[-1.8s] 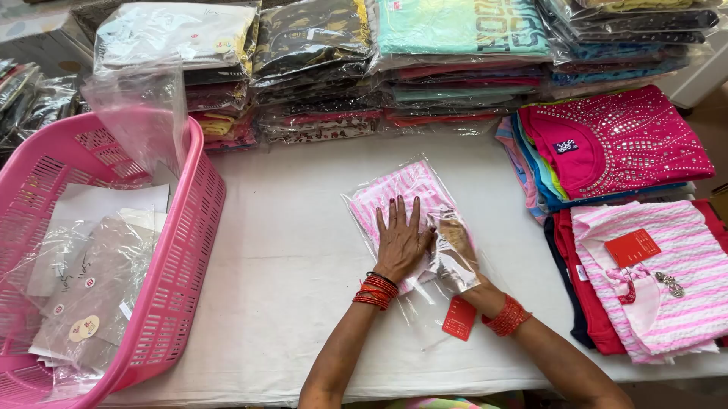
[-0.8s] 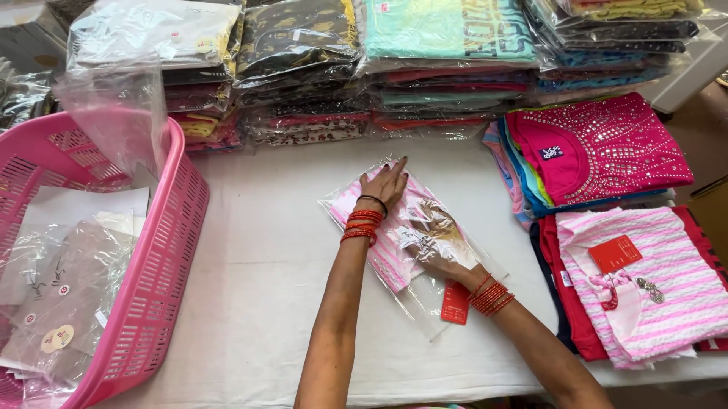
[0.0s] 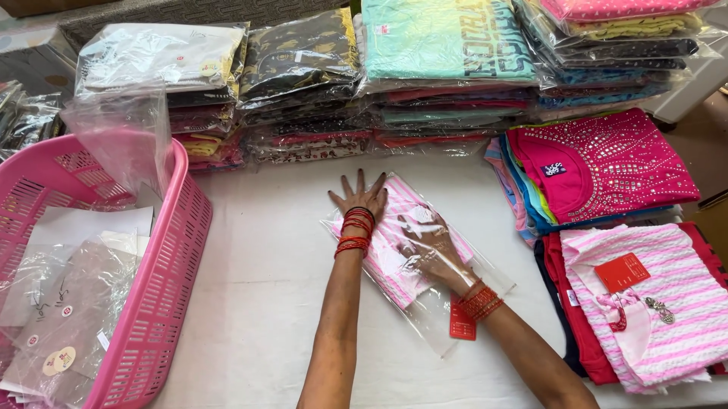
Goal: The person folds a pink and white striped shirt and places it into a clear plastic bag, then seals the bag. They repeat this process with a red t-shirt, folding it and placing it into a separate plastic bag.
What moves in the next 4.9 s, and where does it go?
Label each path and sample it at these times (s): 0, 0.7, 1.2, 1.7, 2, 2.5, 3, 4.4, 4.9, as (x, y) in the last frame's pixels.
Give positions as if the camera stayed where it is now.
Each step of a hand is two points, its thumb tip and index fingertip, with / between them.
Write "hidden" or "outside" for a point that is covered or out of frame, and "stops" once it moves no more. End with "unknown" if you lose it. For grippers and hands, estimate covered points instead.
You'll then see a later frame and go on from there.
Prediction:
left hand: (387, 190)/(384, 174) (404, 236)/(400, 199) (412, 270)/(409, 220) (461, 316)/(449, 264) (442, 293)/(453, 276) (448, 291)/(444, 287) (451, 287)/(448, 283) (457, 311)/(462, 299) (448, 311)/(456, 300)
right hand: (406, 259)/(401, 229) (386, 273)/(387, 230) (426, 295)/(406, 262) (484, 323)/(456, 307) (492, 314)/(452, 297) (471, 303)/(466, 284) (455, 274)/(452, 262) (433, 250)/(443, 225) (445, 242)/(448, 240)

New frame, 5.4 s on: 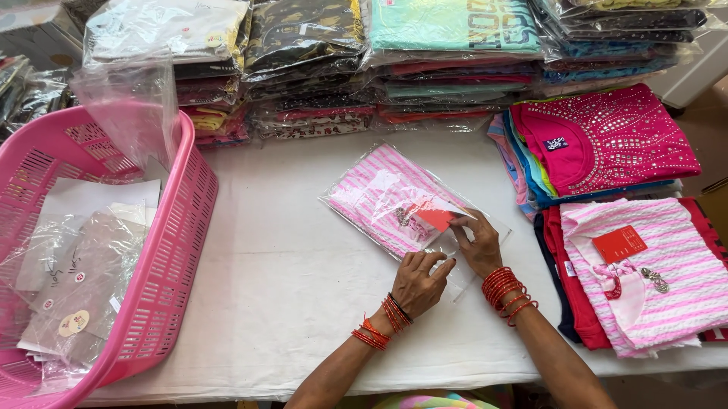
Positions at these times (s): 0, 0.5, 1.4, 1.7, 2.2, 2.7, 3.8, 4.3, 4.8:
pink and white striped shirt: (396, 201) (391, 202) (391, 200) (392, 199) (396, 200) (402, 203) (393, 215) (390, 217) (383, 223)
clear plastic bag: (413, 217) (410, 217) (408, 215) (410, 214) (412, 217) (416, 225) (400, 232) (393, 222) (383, 227)
left hand: (443, 271)/(451, 259) (444, 273)/(451, 265) (444, 271)/(449, 266) (439, 267)/(442, 257) (438, 222)/(433, 186) (434, 305)/(439, 261) (366, 293)/(355, 250) (363, 280)/(363, 260) (332, 268)/(336, 256)
right hand: (452, 227)/(453, 220) (442, 212)/(439, 206) (430, 204)/(443, 198) (426, 204)/(436, 186) (520, 238)/(507, 222) (489, 221)/(490, 200) (466, 254)/(458, 240) (463, 253)/(457, 235) (437, 280)/(437, 276)

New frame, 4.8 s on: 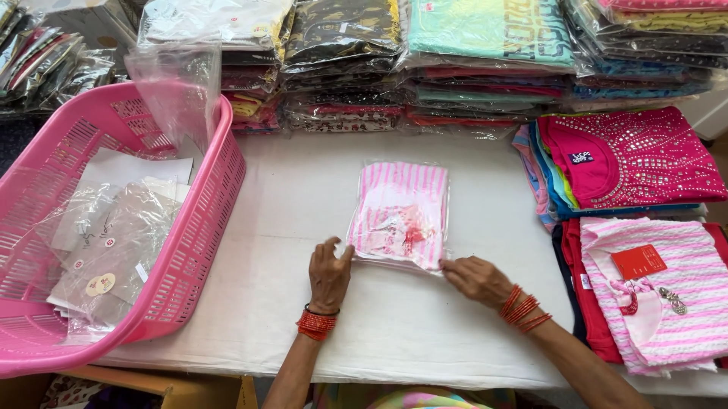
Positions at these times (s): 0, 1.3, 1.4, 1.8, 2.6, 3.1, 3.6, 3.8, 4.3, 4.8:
pink and white striped shirt: (400, 214) (373, 239) (375, 236) (370, 231) (383, 231) (381, 235) (382, 235) (383, 235) (394, 235) (391, 247)
clear plastic bag: (400, 217) (371, 240) (373, 237) (368, 232) (381, 232) (378, 235) (380, 236) (381, 237) (390, 237) (378, 254)
left hand: (346, 252)/(352, 240) (335, 244)/(339, 236) (335, 242)/(338, 235) (337, 242)/(316, 203) (335, 238)/(317, 214) (377, 225)/(350, 198) (359, 229)/(325, 212) (327, 237)/(303, 225) (323, 237)/(332, 228) (294, 266)/(288, 258)
right hand: (447, 274)/(448, 270) (402, 231)/(404, 202) (401, 213)/(401, 191) (390, 213)/(391, 185) (420, 193)/(419, 173) (396, 181)/(410, 179) (410, 178)/(415, 179) (421, 176)/(429, 170) (364, 242)/(366, 221) (369, 244)/(371, 224)

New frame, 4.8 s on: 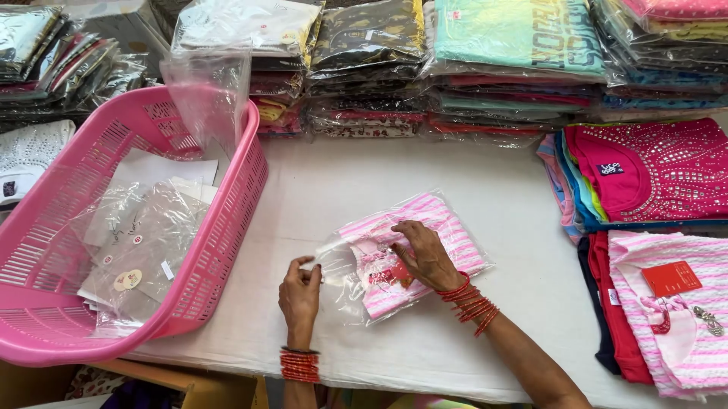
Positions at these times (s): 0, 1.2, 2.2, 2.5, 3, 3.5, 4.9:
pink and white striped shirt: (414, 252) (420, 247) (428, 233) (446, 220) (454, 215) (468, 233) (477, 242)
clear plastic bag: (400, 259) (407, 254) (418, 243) (431, 230) (438, 219) (451, 233) (458, 240)
left hand: (318, 268)/(311, 260) (323, 273)/(324, 269) (388, 258)/(402, 252) (425, 246)/(434, 240) (488, 215)/(494, 184) (497, 274)/(528, 260) (484, 280)/(509, 252)
right hand: (392, 248)/(395, 228) (394, 317)/(399, 290) (480, 219)/(491, 195) (509, 233)/(515, 218) (515, 224)/(525, 215) (529, 212)/(537, 205) (538, 192)/(539, 202)

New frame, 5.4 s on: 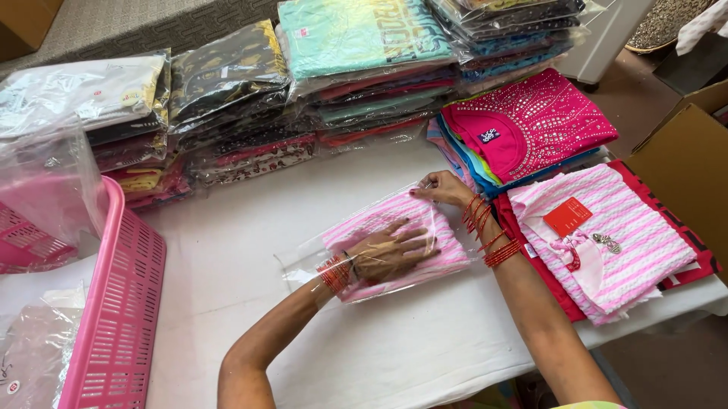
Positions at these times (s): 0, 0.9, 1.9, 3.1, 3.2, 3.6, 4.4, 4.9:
pink and white striped shirt: (396, 244) (394, 232) (390, 229) (393, 247) (394, 249) (400, 255) (407, 257) (401, 261)
clear plastic bag: (379, 249) (379, 236) (374, 234) (378, 243) (380, 244) (396, 255) (405, 258) (400, 263)
left hand: (419, 267)/(440, 246) (340, 252)/(331, 242) (352, 284)/(357, 282) (323, 277)/(307, 262) (324, 278)/(306, 262) (329, 282)/(325, 272) (339, 296)/(338, 301) (358, 276)/(351, 244)
right hand: (413, 192)/(420, 190) (418, 184)/(435, 160) (323, 206)/(334, 192) (354, 178)/(339, 178) (358, 180)/(338, 178) (367, 199)/(342, 185) (351, 196)/(353, 200) (335, 210)/(332, 204)

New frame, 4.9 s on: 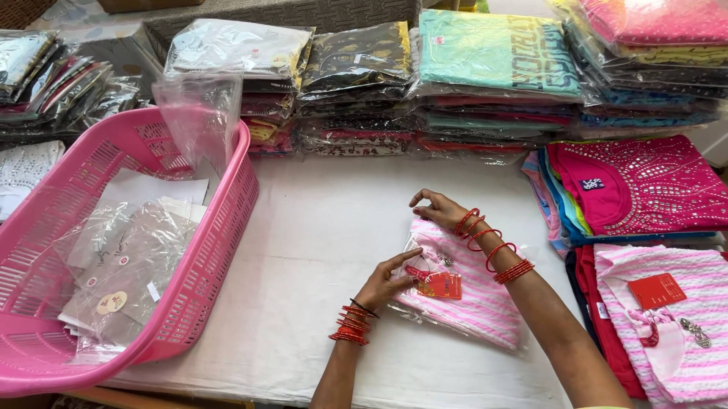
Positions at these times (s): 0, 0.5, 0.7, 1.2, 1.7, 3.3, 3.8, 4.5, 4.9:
pink and white striped shirt: (461, 284) (393, 227) (345, 186) (320, 187) (309, 191) (318, 185) stops
clear plastic bag: (460, 285) (393, 228) (345, 187) (320, 188) (309, 191) (319, 186) stops
empty clear plastic bag: hidden hidden hidden hidden hidden (180, 209) (186, 210) (199, 211) (403, 243)
left hand: (417, 281)/(420, 250) (352, 237)/(346, 211) (306, 200)/(301, 174) (281, 195)/(278, 173) (342, 187)/(323, 162) unknown
right hand: (413, 214)/(412, 208) (434, 211)/(437, 186) (440, 240)/(442, 210) (437, 246)/(440, 220) (433, 250)/(437, 224) (680, 359)/(699, 340) (686, 358)/(698, 348) (672, 327)/(679, 320) (503, 318)/(525, 280)

